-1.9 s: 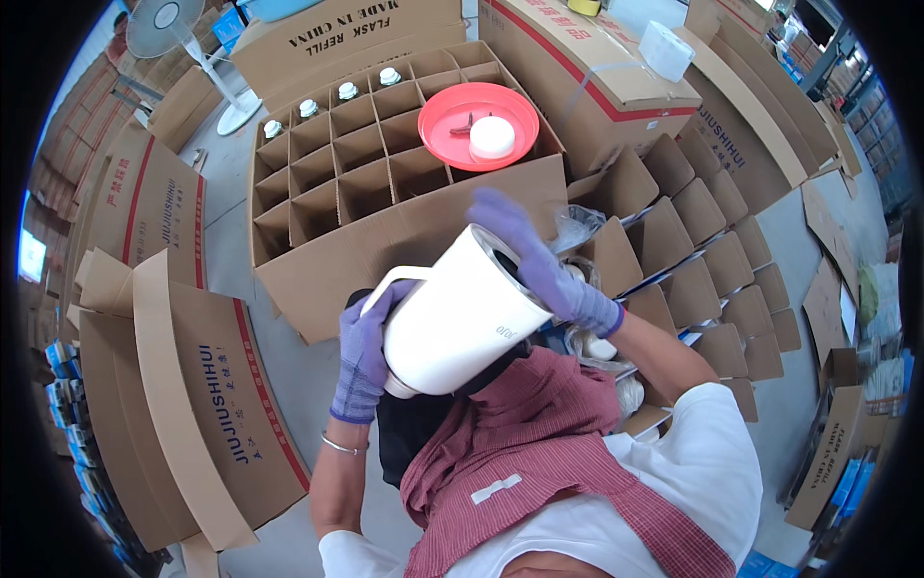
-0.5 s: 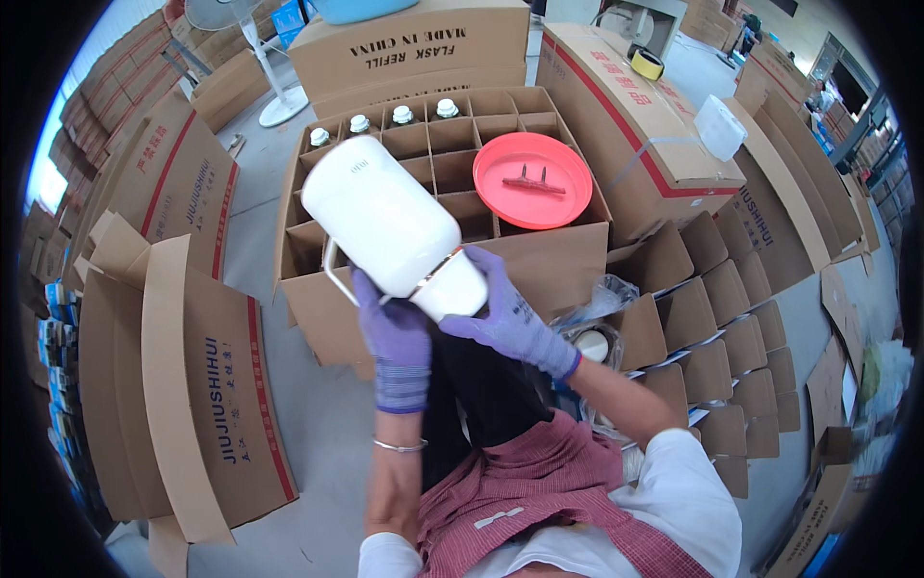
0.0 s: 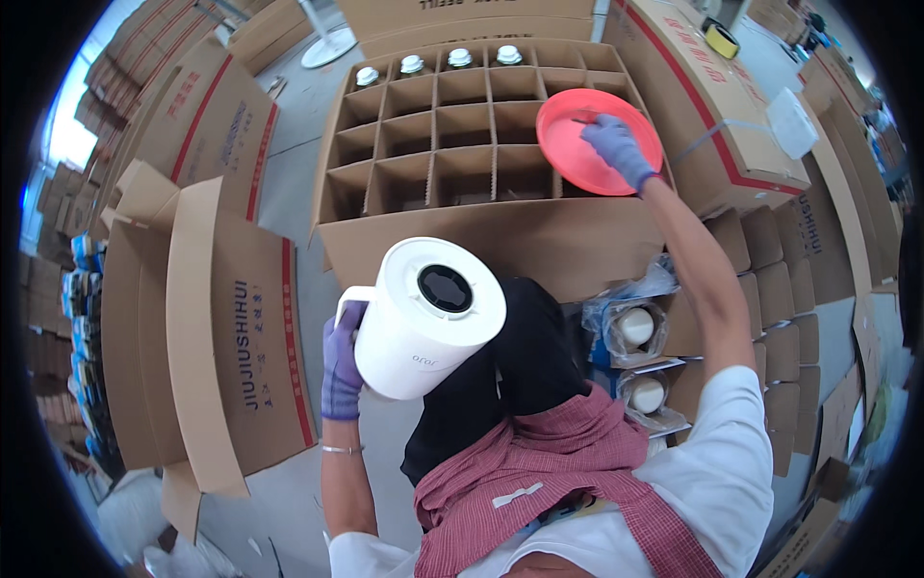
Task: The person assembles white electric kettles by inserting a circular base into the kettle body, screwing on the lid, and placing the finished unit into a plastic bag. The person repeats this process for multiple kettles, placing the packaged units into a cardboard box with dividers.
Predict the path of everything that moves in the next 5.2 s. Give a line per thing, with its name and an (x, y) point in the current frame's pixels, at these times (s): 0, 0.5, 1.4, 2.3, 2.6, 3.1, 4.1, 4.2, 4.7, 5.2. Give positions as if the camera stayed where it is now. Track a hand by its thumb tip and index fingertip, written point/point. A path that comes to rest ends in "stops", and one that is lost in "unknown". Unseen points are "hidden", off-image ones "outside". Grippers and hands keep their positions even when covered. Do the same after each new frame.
white kettle body: (426, 318) (424, 342) (501, 399) stops
red two-pronged tool: (583, 121) (474, 330) hidden (619, 157) stops
long open JIUJIUSHIHUI carton: (202, 340) (202, 340) (202, 340) (290, 342) (276, 361) (268, 334) stops
clear plastic bag: hidden hidden hidden hidden (247, 336) (254, 331) (474, 214) (483, 232) (452, 254) (522, 401)
left hand: (351, 302)/(378, 307) (403, 281)/(420, 292) (180, 385)/(155, 385) (367, 338)/(342, 324) (366, 376)/(336, 360) (265, 336)/(251, 353) (453, 238)/(457, 221) (460, 289)/(464, 248) (408, 259)/(424, 247) (430, 433)/(440, 421)
right hand: (577, 135)/(581, 135) (502, 331)/(487, 335) (597, 148)/(602, 135) (399, 297)/(376, 271) (385, 297)/(362, 271) (402, 295)/(383, 272) (509, 144)/(492, 152) (523, 161)/(510, 176) (480, 249)/(479, 188) (557, 450)/(555, 439)

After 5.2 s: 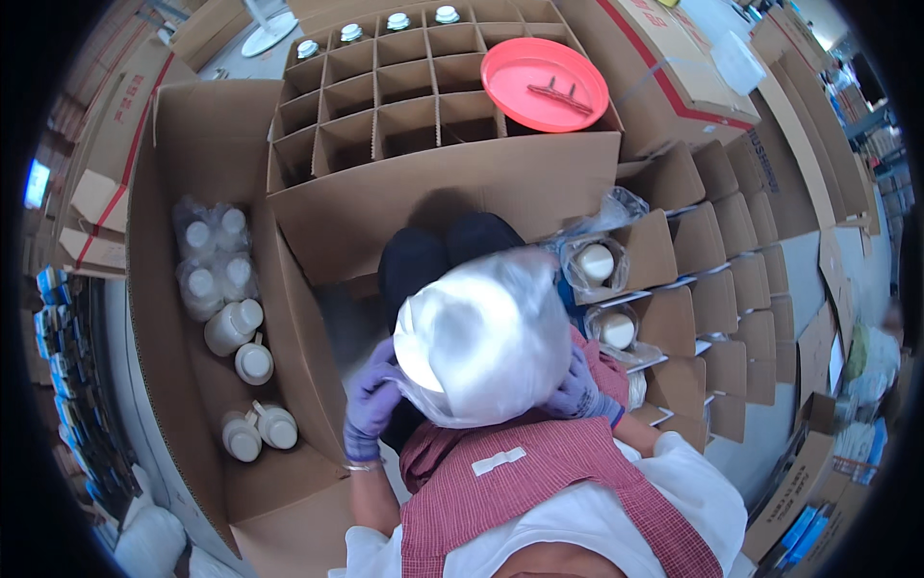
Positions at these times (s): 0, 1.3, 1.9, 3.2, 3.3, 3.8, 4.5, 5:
white kettle body: (474, 347) (762, 246) (799, 348) (747, 328) (755, 318) hidden hidden hidden
white cup-shaped lid: hidden (738, 346) (809, 397) (765, 327) (769, 318) hidden hidden hidden
clear plastic bag: (488, 335) (778, 284) (804, 374) (765, 332) (770, 322) hidden hidden hidden
white kettle body: (228, 329) (228, 329) (228, 329) (228, 329) (228, 329) (228, 329) (223, 332) (220, 307)
left hand: (400, 388)/(409, 375) (638, 391)/(657, 375) (512, 230)/(520, 211) (536, 260)/(551, 243) (525, 260)/(540, 243) (388, 245)/(397, 217) (264, 323)/(252, 300) (246, 310)/(204, 292)
right hand: (534, 393)/(530, 380) (720, 356)/(734, 332) (799, 402)/(814, 395) (735, 359)/(737, 357) (758, 336)/(760, 333) (772, 311)/(766, 310) (638, 187)/(627, 154) (458, 213)/(433, 177)

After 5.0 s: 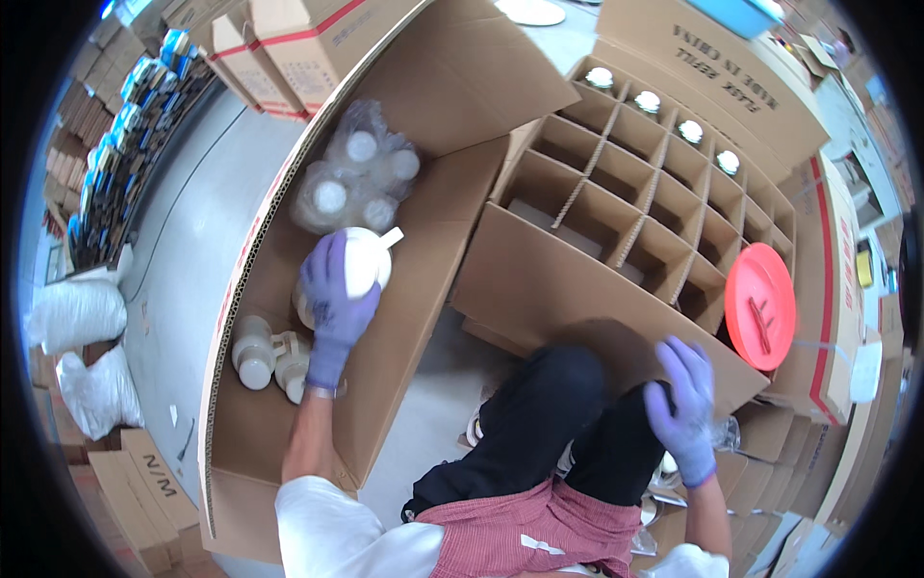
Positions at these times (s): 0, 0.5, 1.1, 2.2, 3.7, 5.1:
white kettle body: (351, 266) (712, 383) (627, 576) (589, 528) (563, 493) (553, 463)
white cup-shaped lid: hidden (517, 410) (635, 508) (765, 310) stops
white circular base with black center: hidden hidden (632, 575) (624, 525) (614, 487) (653, 334)
left hand: (373, 284)/(344, 235) (548, 443)/(519, 379) (638, 545)/(673, 484) (596, 473)/(580, 486) (583, 463)/(606, 442) (620, 367)/(634, 332)
right hand: (656, 389)/(667, 348) (749, 360)/(743, 343) (639, 349)/(617, 368) (605, 540)/(617, 515) (590, 530)/(610, 489) (645, 371)/(669, 327)

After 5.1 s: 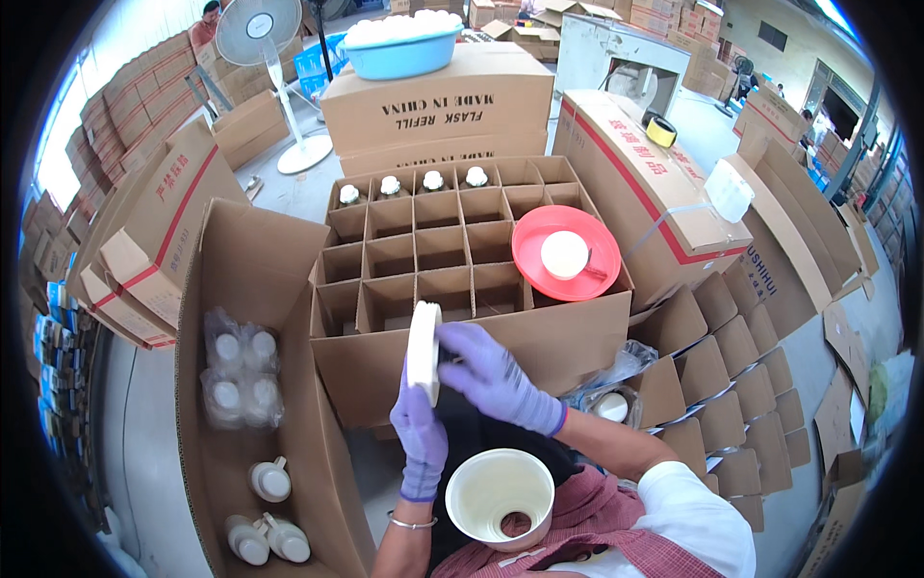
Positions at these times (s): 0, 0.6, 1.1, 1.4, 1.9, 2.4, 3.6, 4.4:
white kettle body: (500, 500) (500, 500) (500, 500) (500, 500) (500, 500) (451, 513) (497, 492) (506, 498)
white circular base with black center: (424, 353) (472, 263) (472, 263) (472, 263) (472, 263) (472, 263) (468, 262) (466, 347)
silver glass flask liner: (476, 178) (467, 176) (473, 169) (440, 197) (460, 392) (530, 530) (497, 471) (501, 479)
left hand: (414, 388)/(426, 359) (417, 308)/(399, 281) (418, 303)/(398, 275) (398, 277)/(410, 259) (409, 378)/(405, 333) (416, 503)/(417, 482) (487, 482)/(512, 451) (488, 389)/(479, 343)
right hand: (443, 379)/(431, 340) (450, 193)/(460, 187) (470, 165)/(465, 146) (470, 204)/(454, 167) (540, 449)/(534, 404) (536, 546)/(523, 500) (482, 302)/(462, 277) (481, 364)/(472, 322)

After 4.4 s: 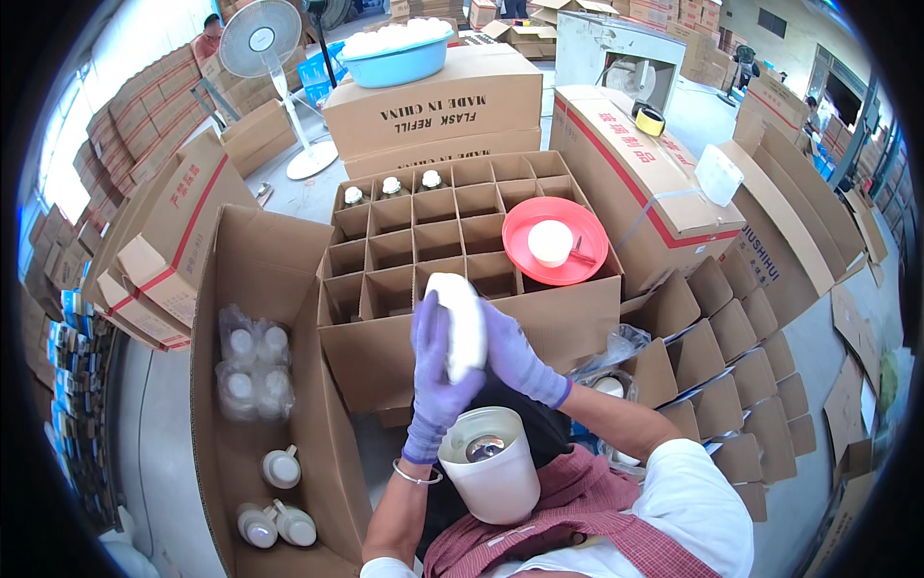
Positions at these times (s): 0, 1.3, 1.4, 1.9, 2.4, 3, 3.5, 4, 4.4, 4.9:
white kettle body: (489, 465) (516, 478) (534, 477) (537, 471) (528, 408) (521, 496) (512, 452) (515, 422) (518, 449) (497, 479)
white circular base with black center: (458, 327) (524, 443) (562, 446) (565, 412) (566, 373) (563, 392) (560, 410) (557, 383) (526, 395) (494, 452)
left hand: (473, 361)/(464, 319) (463, 451)/(459, 421) (485, 460)/(480, 442) (488, 451)/(498, 437) (462, 404)/(471, 385) (499, 447)/(508, 444) (466, 403)/(488, 407) (451, 400)/(470, 395) (460, 420)/(450, 392) (484, 456)/(493, 440)
right hand: (467, 339)/(460, 302) (537, 458)/(514, 414) (568, 466)/(553, 415) (563, 431)/(542, 409) (554, 345)/(532, 323) (546, 558)/(497, 528) (560, 471)/(508, 409) (561, 372)/(542, 332) (556, 406)/(547, 391) (519, 475)/(517, 421)

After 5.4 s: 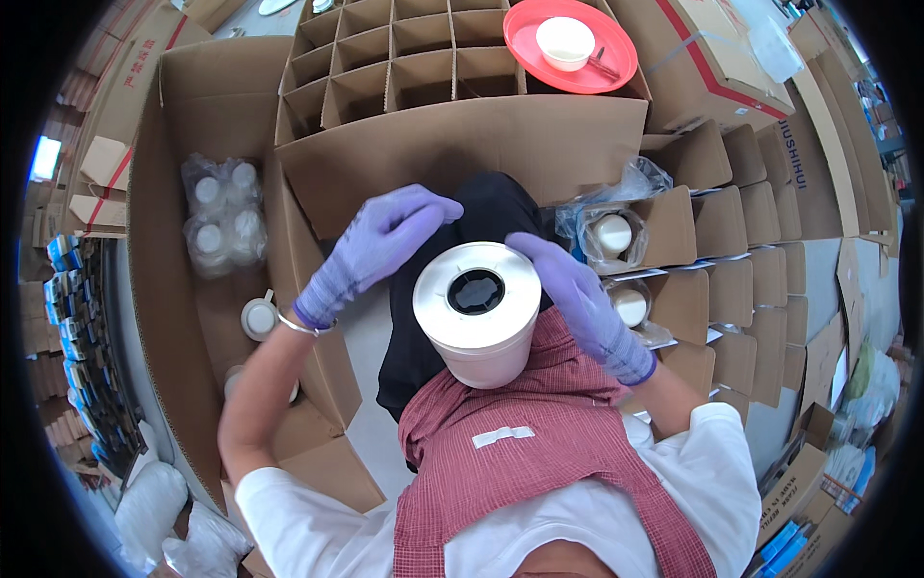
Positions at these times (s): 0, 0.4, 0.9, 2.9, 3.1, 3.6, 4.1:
white kettle body: (481, 327) (487, 330) (488, 338) (530, 257) (510, 259) (503, 245) (491, 194)
white circular base with black center: (476, 293) (478, 299) (479, 304) hidden (586, 243) (575, 204) hidden
left hand: (440, 217)/(454, 233) (471, 338)/(460, 294) (443, 287)/(461, 257) (488, 268)/(509, 238) (439, 222)/(452, 211) (431, 197)/(454, 200) (416, 192)/(424, 164)
right hand: (519, 292)/(510, 243) (447, 256)/(419, 240) (468, 274)/(459, 248) (579, 215)/(565, 182) (594, 228)/(580, 146) (576, 270)/(563, 151) (553, 157)/(535, 114)

